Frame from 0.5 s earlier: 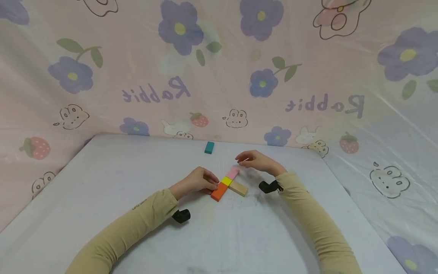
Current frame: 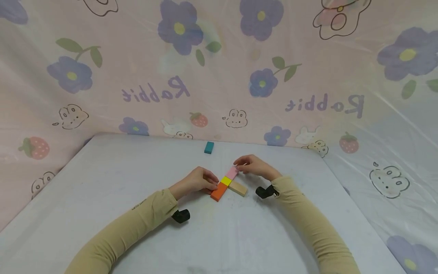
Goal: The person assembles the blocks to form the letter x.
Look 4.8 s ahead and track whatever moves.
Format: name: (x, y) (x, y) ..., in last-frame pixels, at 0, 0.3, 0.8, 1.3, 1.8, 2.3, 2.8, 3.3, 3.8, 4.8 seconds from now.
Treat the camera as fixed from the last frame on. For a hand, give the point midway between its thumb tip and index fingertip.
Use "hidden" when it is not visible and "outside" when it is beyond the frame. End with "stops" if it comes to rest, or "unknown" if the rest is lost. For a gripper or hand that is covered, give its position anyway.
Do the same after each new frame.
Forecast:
left hand: (220, 186) (220, 186) (220, 185) (216, 166) (211, 151) (212, 146) (212, 147) (212, 147) (212, 146) (208, 151)

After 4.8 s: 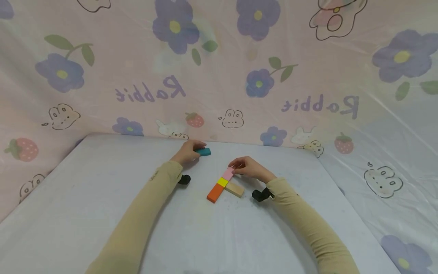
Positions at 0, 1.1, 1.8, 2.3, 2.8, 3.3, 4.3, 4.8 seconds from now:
teal rectangular block: (203, 152) (203, 153) (204, 151) (205, 158) (207, 169) (209, 175) stops
left hand: (204, 152) (206, 154) (207, 152) (209, 159) (211, 171) (213, 177) (215, 180) (215, 180)

